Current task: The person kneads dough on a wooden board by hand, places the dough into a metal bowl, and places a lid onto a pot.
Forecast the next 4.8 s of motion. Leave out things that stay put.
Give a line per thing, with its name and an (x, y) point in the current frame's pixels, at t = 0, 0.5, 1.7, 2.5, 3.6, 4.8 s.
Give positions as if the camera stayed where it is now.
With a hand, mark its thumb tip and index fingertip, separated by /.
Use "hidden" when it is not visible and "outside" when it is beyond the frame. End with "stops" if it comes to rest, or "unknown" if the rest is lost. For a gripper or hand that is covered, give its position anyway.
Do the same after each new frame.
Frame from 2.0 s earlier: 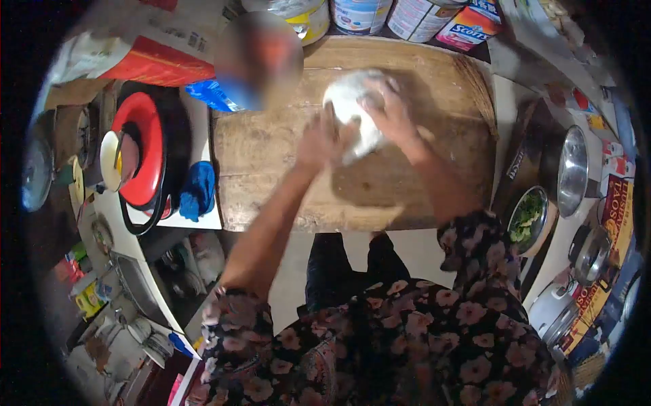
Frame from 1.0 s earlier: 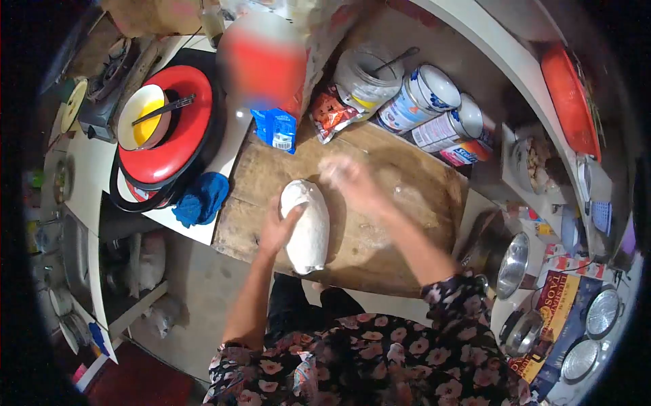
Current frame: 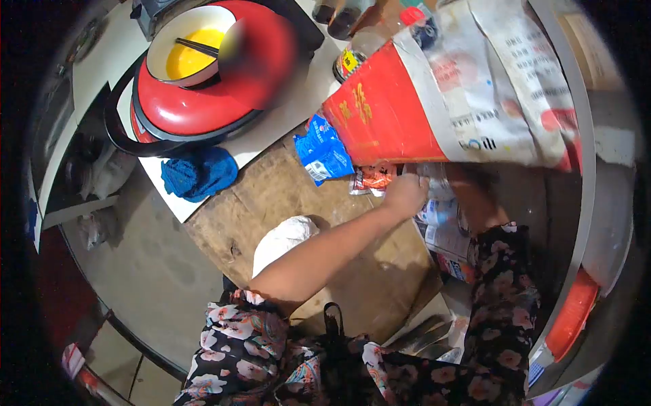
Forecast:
white dough: (285, 247) (285, 247) (285, 247) (274, 242) (329, 282) (339, 292)
left hand: (429, 177)/(413, 189) (424, 187)/(426, 177) (339, 206)/(329, 177) (265, 234)/(267, 212) (346, 290)/(336, 263) (375, 296)/(366, 285)
right hand: (439, 158)/(442, 145) (447, 171)/(452, 155) (415, 237)/(406, 231) (314, 298)/(336, 282) (346, 309)/(356, 297) (383, 305)/(380, 299)

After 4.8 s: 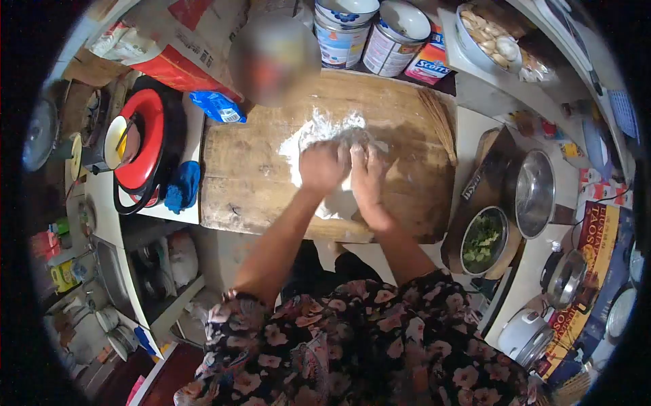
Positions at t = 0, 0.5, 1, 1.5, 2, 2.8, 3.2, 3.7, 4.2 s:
white dough: (341, 178) (336, 155) (334, 153) (338, 174) (343, 125) (345, 151) (347, 125) (377, 169) (375, 139)
left hand: (344, 147)/(335, 147) (338, 158)/(332, 139) (334, 114)/(327, 98) (348, 188)/(346, 170) (342, 106)/(336, 91) (338, 171)/(335, 151) (323, 109)/(316, 95) (332, 173)/(329, 150) (326, 139)/(317, 113)
right hand: (352, 146)/(357, 147) (331, 154)/(341, 135) (334, 109)/(341, 112) (339, 186)/(347, 165) (333, 93)/(347, 86) (336, 165)/(348, 145) (326, 99)/(337, 100) (323, 156)/(338, 147) (326, 128)/(339, 118)

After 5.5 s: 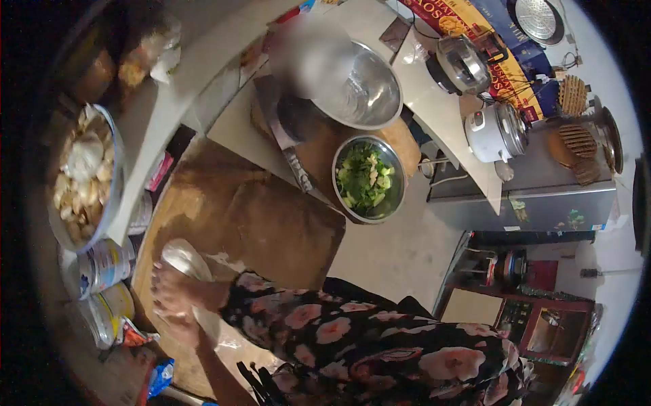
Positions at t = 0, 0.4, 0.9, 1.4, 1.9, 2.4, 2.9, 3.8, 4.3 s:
white dough: (190, 282) (211, 287) (220, 277) (193, 284) (236, 305) (221, 322) (225, 318) (201, 322) (237, 338)
left hand: (190, 309)/(158, 313) (215, 324)/(188, 309) (234, 300)/(201, 306) (195, 292)/(169, 294) (241, 315)/(238, 310) (199, 309)/(175, 315) (167, 312)/(167, 306) (181, 313)/(165, 312) (220, 327)/(213, 325)
right hand: (166, 314)/(156, 296) (217, 335)/(204, 320) (215, 315)/(199, 296) (200, 268)/(198, 251) (248, 319)/(242, 308) (196, 316)/(178, 299) (178, 297)/(188, 298) (170, 320)/(158, 305) (214, 339)/(212, 328)

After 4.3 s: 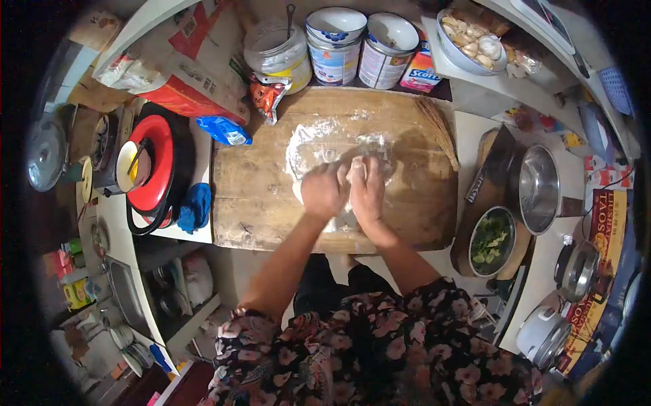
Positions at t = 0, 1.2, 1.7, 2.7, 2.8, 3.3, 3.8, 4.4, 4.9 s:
white dough: (342, 191) (339, 191) (332, 172) (339, 185) (337, 176) (332, 147) (348, 182) (333, 146) (374, 178)
left hand: (347, 172)/(338, 167) (334, 208)/(333, 166) (332, 193)/(332, 169) (336, 199)/(336, 182) (336, 189)/(335, 171) (339, 148)/(316, 116) (349, 199)/(333, 164) (337, 146)/(310, 112) (368, 183)/(350, 167)
right hand: (341, 167)/(344, 165) (325, 196)/(337, 190) (320, 178)/(333, 157) (338, 192)/(345, 170) (337, 184)/(345, 162) (324, 115)/(333, 114) (344, 183)/(350, 164) (327, 111)/(339, 98) (383, 175)/(393, 171)

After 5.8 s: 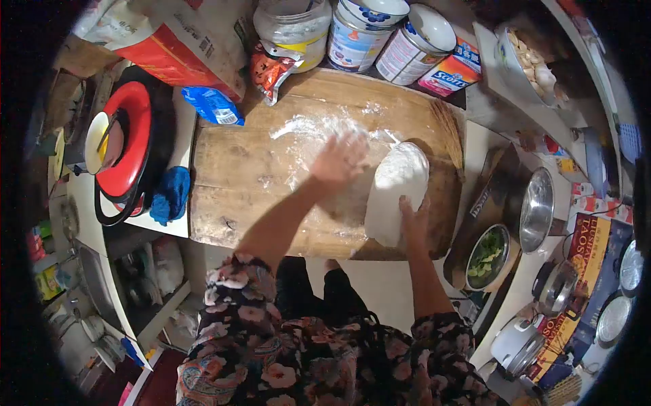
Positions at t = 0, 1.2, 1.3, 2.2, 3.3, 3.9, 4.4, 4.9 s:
white dough: (398, 192) (344, 146) (348, 153) (346, 155) (339, 168) (341, 186) (324, 174) (307, 161)
left hand: (360, 171)/(365, 145) (345, 112)/(333, 88) (347, 118)/(333, 99) (338, 135)/(332, 114) (352, 157)/(351, 134) (342, 143)/(326, 141) (328, 132)/(311, 125) (343, 129)/(323, 120)
right hand: (402, 197)/(419, 190) (351, 97)/(359, 97) (347, 102)/(355, 102) (334, 130)/(348, 113) (347, 148)/(355, 127) (332, 141)/(332, 136) (358, 154)/(354, 146) (356, 141)/(356, 130)

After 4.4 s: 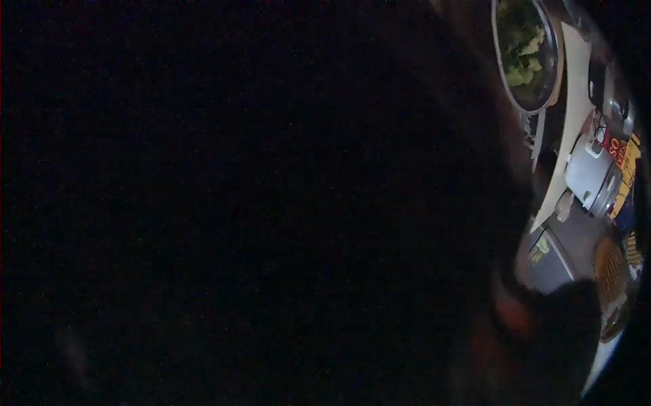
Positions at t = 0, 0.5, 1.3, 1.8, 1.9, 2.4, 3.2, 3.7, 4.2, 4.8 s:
white dough: (159, 94) (133, 107) (143, 117) (132, 83) (137, 74) (165, 119) (153, 59) (164, 109) (137, 44) (167, 85)
left hand: (129, 58)/(124, 68) (116, 49)/(113, 60) (162, 107)/(127, 95) (117, 60)/(102, 56) (115, 49)/(106, 51) (148, 102)/(132, 90) (126, 38)/(115, 34) (201, 107)/(174, 86) (133, 24)/(112, 18) (177, 97)/(143, 81)
right hand: (116, 61)/(123, 51) (110, 51)/(120, 34) (143, 128)/(135, 75) (110, 63)/(120, 27) (107, 54)/(122, 22) (139, 92)/(148, 81) (108, 43)/(125, 26) (151, 127)/(143, 79) (110, 25)/outside (151, 73)/(151, 46)

